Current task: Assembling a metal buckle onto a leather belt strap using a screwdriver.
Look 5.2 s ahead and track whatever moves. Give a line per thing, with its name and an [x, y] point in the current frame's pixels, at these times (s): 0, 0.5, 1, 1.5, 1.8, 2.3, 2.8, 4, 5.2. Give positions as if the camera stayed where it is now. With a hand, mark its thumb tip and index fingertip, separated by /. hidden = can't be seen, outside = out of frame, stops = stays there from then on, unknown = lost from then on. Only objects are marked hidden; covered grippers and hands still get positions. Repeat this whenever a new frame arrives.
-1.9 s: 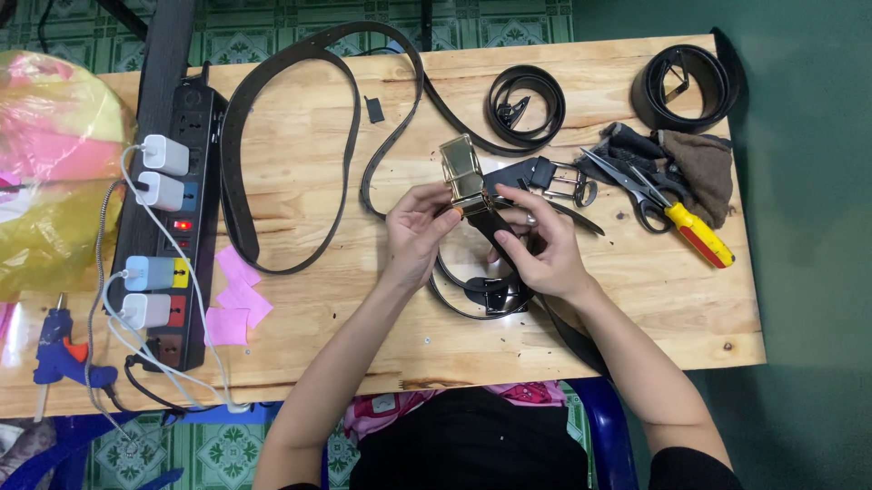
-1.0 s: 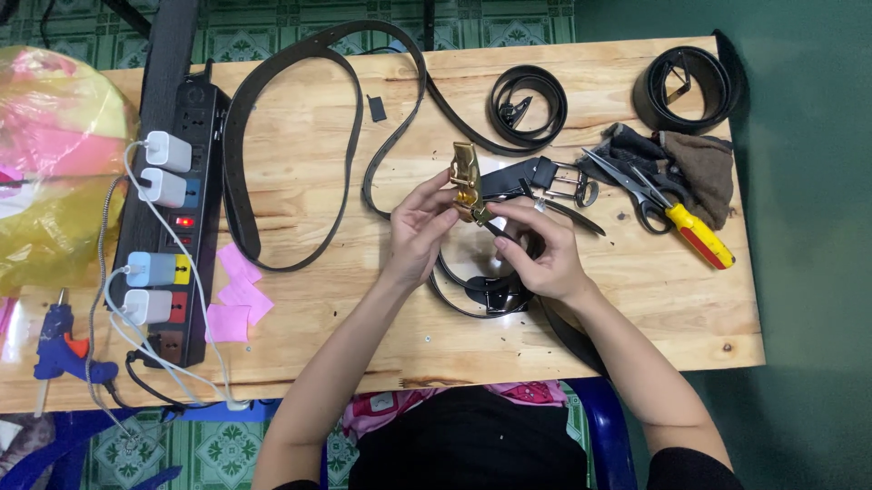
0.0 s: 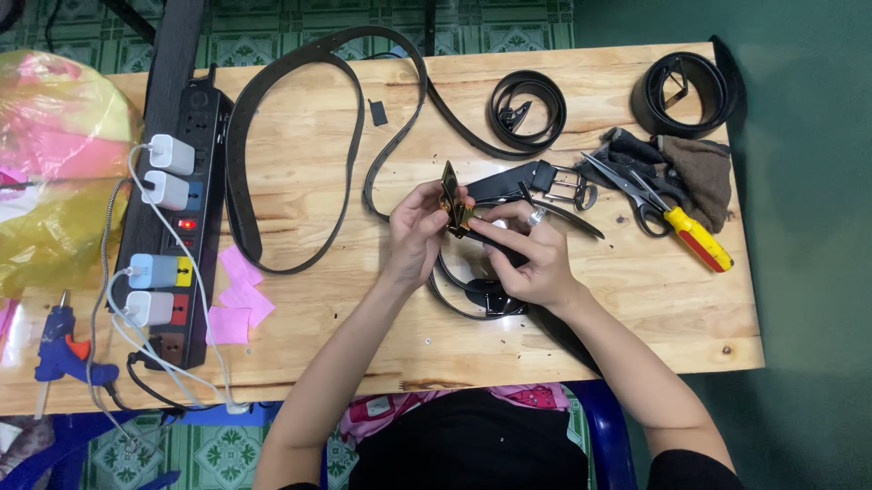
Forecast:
black leather belt with gold buckle: [477, 235] [476, 237] [477, 236] [479, 238] [478, 238] [482, 236] [494, 233] [502, 229] [482, 241]
left hand: [445, 213]/[449, 184] [445, 215]/[450, 184] [448, 215]/[451, 183] [445, 209]/[438, 172] [445, 210]/[435, 166] [430, 202]/[426, 154] [470, 230]/[461, 182] [479, 244]/[452, 171] [431, 198]/[405, 151]
right hand: [483, 237]/[468, 225] [482, 237]/[465, 228] [483, 238]/[467, 226] [485, 238]/[468, 227] [485, 238]/[468, 228] [476, 250]/[476, 212] [486, 242]/[496, 205] [491, 234]/[498, 213] [480, 245]/[479, 234]

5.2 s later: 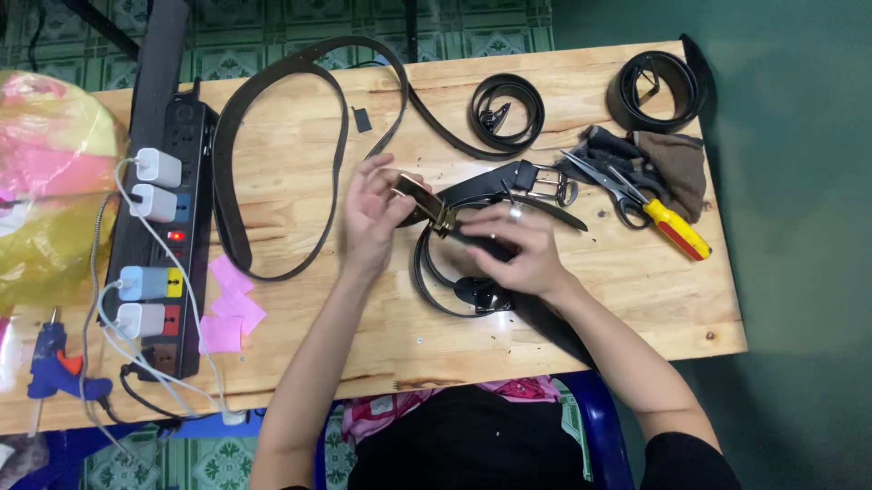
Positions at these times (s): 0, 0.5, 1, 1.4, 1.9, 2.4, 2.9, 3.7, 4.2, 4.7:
black leather belt with gold buckle: [466, 238] [479, 262] [483, 314] [471, 379] [455, 347] [488, 353] [450, 368] [474, 187] [424, 237] [434, 210]
left hand: [415, 199]/[389, 155] [441, 229]/[447, 192] [446, 273]/[468, 242] [475, 324]/[487, 304] [474, 288]/[460, 276] [463, 381]/[438, 309] [421, 428]/[428, 330] [463, 164]/[419, 122] [347, 166]/[286, 71] [329, 213]/[324, 141]
right hand: [464, 242]/[462, 231] [471, 275]/[489, 233] [490, 360]/[534, 328] [526, 372]/[559, 335] [453, 372]/[485, 340] [529, 357]/[520, 306] [479, 353]/[441, 346] [472, 190]/[473, 173] [524, 310]/[495, 260] [598, 173]/[568, 153]

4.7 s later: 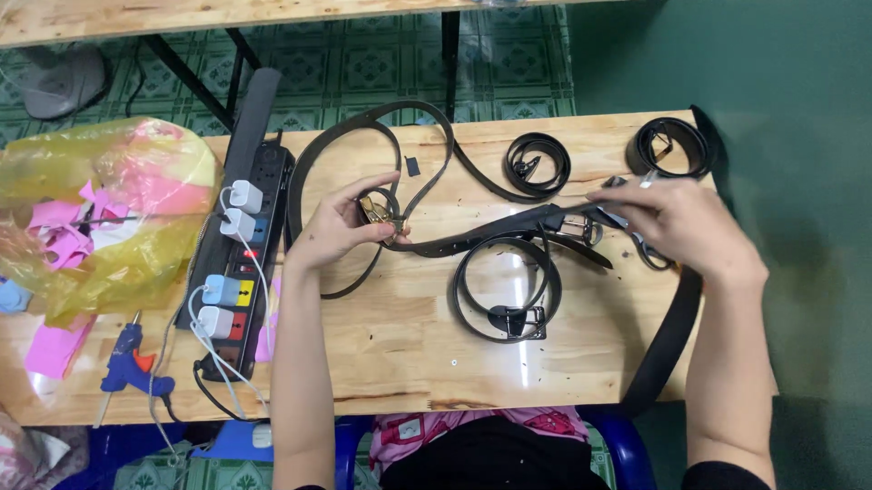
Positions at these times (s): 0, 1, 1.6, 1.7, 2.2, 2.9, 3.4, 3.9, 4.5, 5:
black leather belt with gold buckle: [484, 233] [495, 237] [493, 261] [492, 264] [507, 231] [500, 236] [497, 238] [507, 210] [493, 273] [454, 286]
left hand: [400, 230]/[401, 174] [476, 231]/[460, 178] [491, 287]/[493, 207] [491, 289]/[492, 207] [510, 254]/[491, 204] [490, 249]/[483, 208] [476, 248]/[462, 217] [435, 218]/[416, 175] [333, 193]/[346, 167] [193, 159]/[202, 124]
right hand: [622, 208]/[596, 191] [486, 248]/[494, 248] [487, 284]/[485, 230] [490, 284]/[485, 241] [499, 251]/[521, 213] [509, 247]/[507, 215] [512, 238]/[513, 225] [620, 194]/[617, 184] [683, 423]/[691, 409] outside/[753, 447]

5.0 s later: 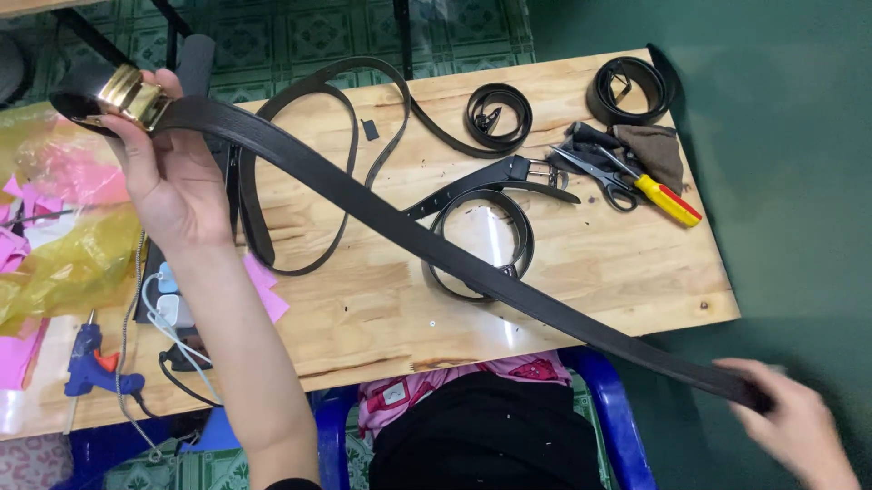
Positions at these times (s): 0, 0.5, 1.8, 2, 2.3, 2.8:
black leather belt with gold buckle: [422, 242] [487, 242] [429, 184] [418, 254] [446, 162] [471, 163]
left hand: [112, 125]/[119, 85] [310, 154]/[297, 118] [79, 147]/outside [258, 145]/[224, 113] [365, 151]/[359, 113] [482, 194]/[405, 127]
right hand: [739, 410]/[719, 367] [819, 437]/[813, 403] unknown

